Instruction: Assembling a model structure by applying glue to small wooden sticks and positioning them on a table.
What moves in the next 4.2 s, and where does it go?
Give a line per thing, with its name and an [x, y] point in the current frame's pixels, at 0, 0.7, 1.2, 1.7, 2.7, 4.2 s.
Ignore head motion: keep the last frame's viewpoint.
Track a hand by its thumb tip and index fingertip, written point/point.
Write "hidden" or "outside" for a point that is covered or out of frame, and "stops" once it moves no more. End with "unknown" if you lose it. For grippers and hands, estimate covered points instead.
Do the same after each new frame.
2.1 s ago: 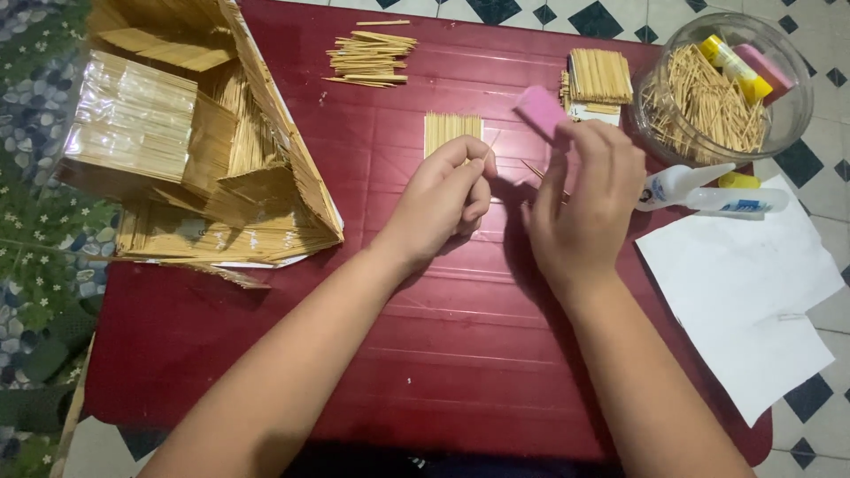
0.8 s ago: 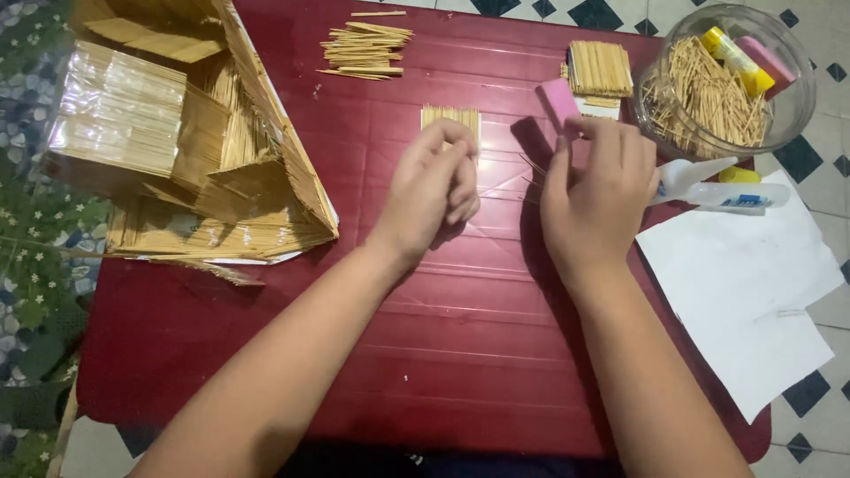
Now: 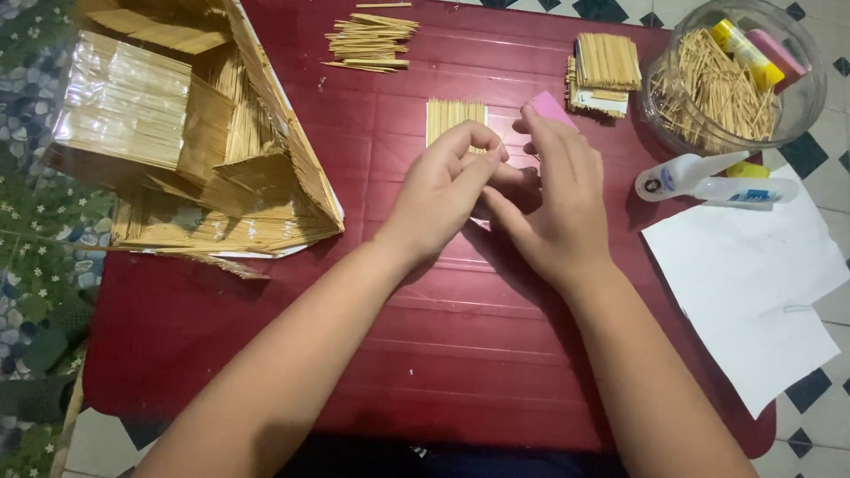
single wooden toothpick: [502, 154] [537, 123] [501, 125] [490, 129] stops
left hand: [493, 154]/[503, 153] [437, 131]/[444, 140] [439, 143]/[441, 114] [449, 145]/[445, 118] [449, 145]/[444, 122] [450, 147]/[444, 125]
right hand: [483, 186]/[526, 104] [504, 181]/[550, 91] [505, 169]/[503, 93] [496, 174]/[493, 100] [490, 170]/[486, 101] [491, 156]/[491, 124]

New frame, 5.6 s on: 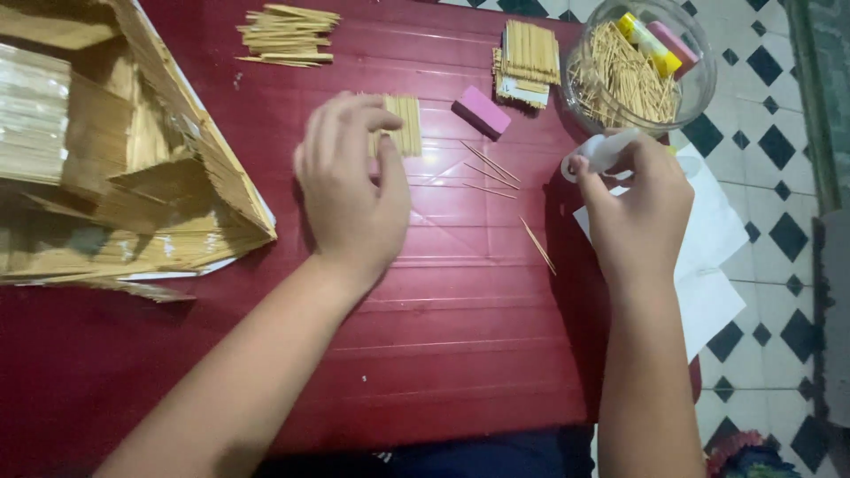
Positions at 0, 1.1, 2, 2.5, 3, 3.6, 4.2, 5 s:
white glue bottle: [598, 155] [475, 233] [486, 131] [466, 132] [462, 131] [459, 132] stops
white glue bottle cap: [626, 138] [466, 186] [294, 105] [299, 98] stops
left hand: [383, 144]/[397, 126] [486, 195]/[515, 197] [302, 97]/[331, 74] [307, 94]/[335, 73] [318, 96]/[342, 74] stops
right hand: [572, 163]/[600, 163] [454, 258]/[456, 233] [457, 149]/[490, 104] [446, 152]/[467, 109] [450, 153]/[465, 106] [451, 154]/[462, 109] stops

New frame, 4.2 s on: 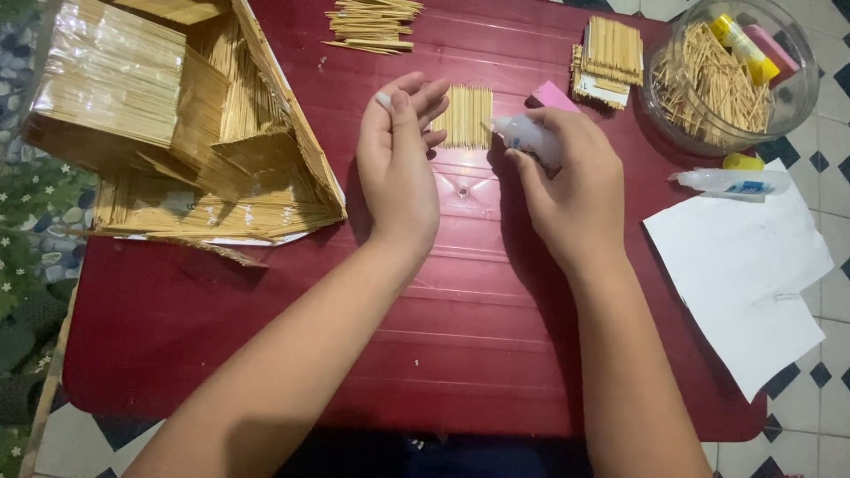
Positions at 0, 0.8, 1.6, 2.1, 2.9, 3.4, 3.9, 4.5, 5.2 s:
white glue bottle: [530, 137] [528, 141] [512, 190] [501, 183] [513, 182] [522, 184] [522, 185] [508, 174] [489, 181]
white glue bottle cap: [384, 100] [386, 100] [442, 117] [463, 121] [471, 129] [479, 136] [483, 137] [472, 121] [463, 132]
left hand: [399, 100]/[423, 78] [399, 100]/[426, 79] [419, 95]/[442, 107] [454, 104]/[462, 114] [475, 110]/[481, 132] [481, 124]/[493, 138] [480, 119]/[491, 142] [457, 112]/[496, 132] [447, 93]/[486, 97]
right hand: [517, 159]/[535, 116] [517, 158]/[536, 116] [532, 175]/[501, 171] [514, 149]/[494, 164] [533, 140]/[506, 165] [534, 142]/[511, 162] [534, 142]/[512, 165] [525, 141]/[503, 152] [452, 183]/[485, 157]

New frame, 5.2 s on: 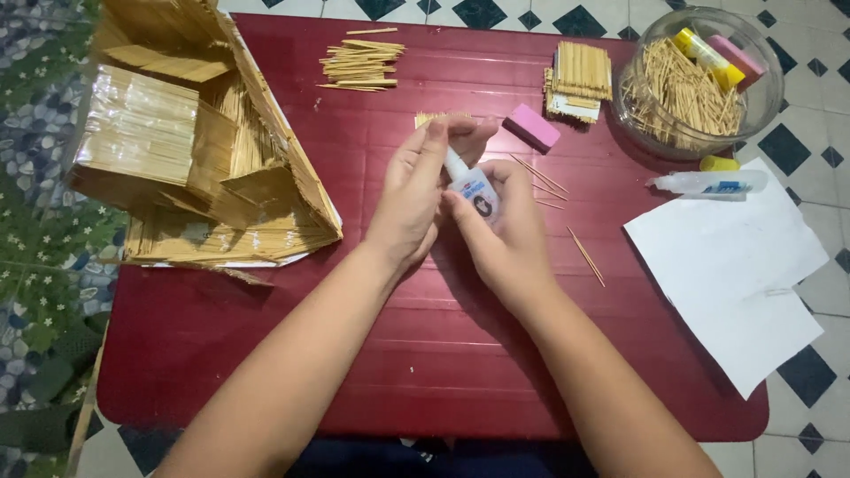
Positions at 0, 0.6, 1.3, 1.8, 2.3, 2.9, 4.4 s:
white glue bottle: [473, 191] [480, 201] [614, 124] [648, 133] [626, 153] stops
white glue bottle cap: [446, 151] [456, 156] [614, 78] [677, 117] [660, 132] stops
square toothpick panel: [428, 123] [428, 123] [428, 123] [428, 123] [467, 138] [469, 150] [487, 302]
left hand: [433, 120]/[468, 120] [445, 122]/[479, 127] [421, 126]/[447, 112] [449, 158]/[449, 114] [450, 169]/[445, 119] [437, 153]/[458, 121] [457, 347]/[459, 303]
right hand: [446, 197]/[475, 172] [497, 164]/[473, 199] [573, 131]/[609, 100] [606, 135]/[666, 106] [613, 108]/[733, 78] [714, 128]/[795, 97] [519, 331]/[513, 296]

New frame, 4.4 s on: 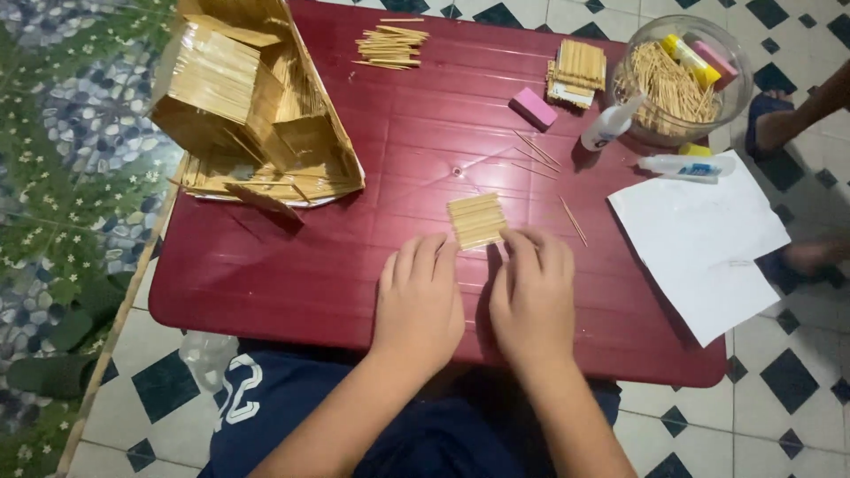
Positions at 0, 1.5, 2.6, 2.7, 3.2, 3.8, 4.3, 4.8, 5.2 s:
single wooden toothpick: hidden [483, 242] [433, 240] [437, 245] [482, 268] [477, 241] stops
left hand: [453, 282]/[456, 243] [462, 280]/[470, 221] [423, 259]/[423, 241] [430, 271]/[438, 244] [473, 280]/[473, 266] [453, 258]/[459, 237] [457, 273]/[461, 238] stops
right hand: [506, 267]/[501, 234] [480, 295]/[486, 247] [489, 289]/[502, 248] [491, 287]/[506, 248] [504, 289]/[497, 270] [511, 258]/[502, 242] [516, 254]/[504, 237] [517, 259]/[502, 240] [508, 270]/[494, 241]

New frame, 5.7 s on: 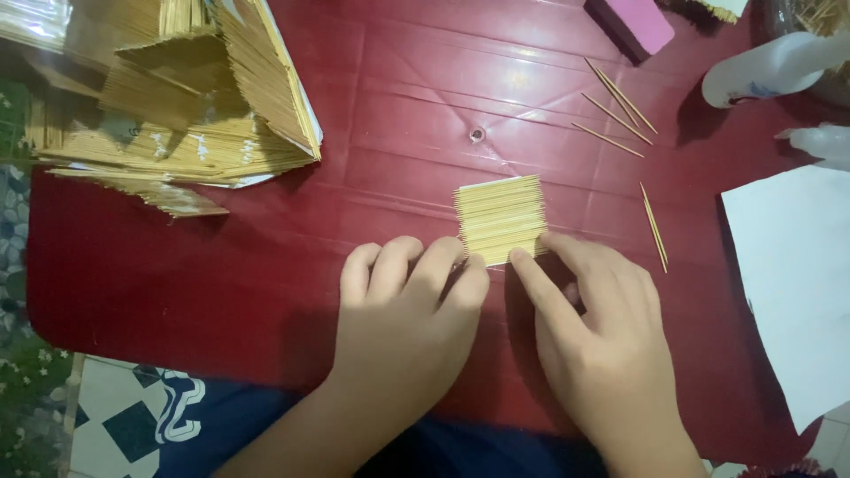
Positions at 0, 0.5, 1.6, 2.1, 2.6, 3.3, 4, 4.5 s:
square toothpick panel: [501, 220] [501, 220] [501, 220] [501, 220] [492, 228] [486, 236] outside outside
left hand: [468, 284]/[478, 258] [465, 278]/[473, 251] [468, 275]/[480, 241] [458, 293]/[475, 245] [417, 277]/[440, 250] [420, 276]/[425, 264] [419, 263]/[425, 228] [422, 264]/[437, 229]
right hand: [538, 301]/[519, 254] [544, 295]/[529, 247] [544, 313]/[534, 244] [541, 306]/[556, 240] [486, 233]/[550, 192] [490, 305]/[514, 292] [453, 117]/[485, 43] outside

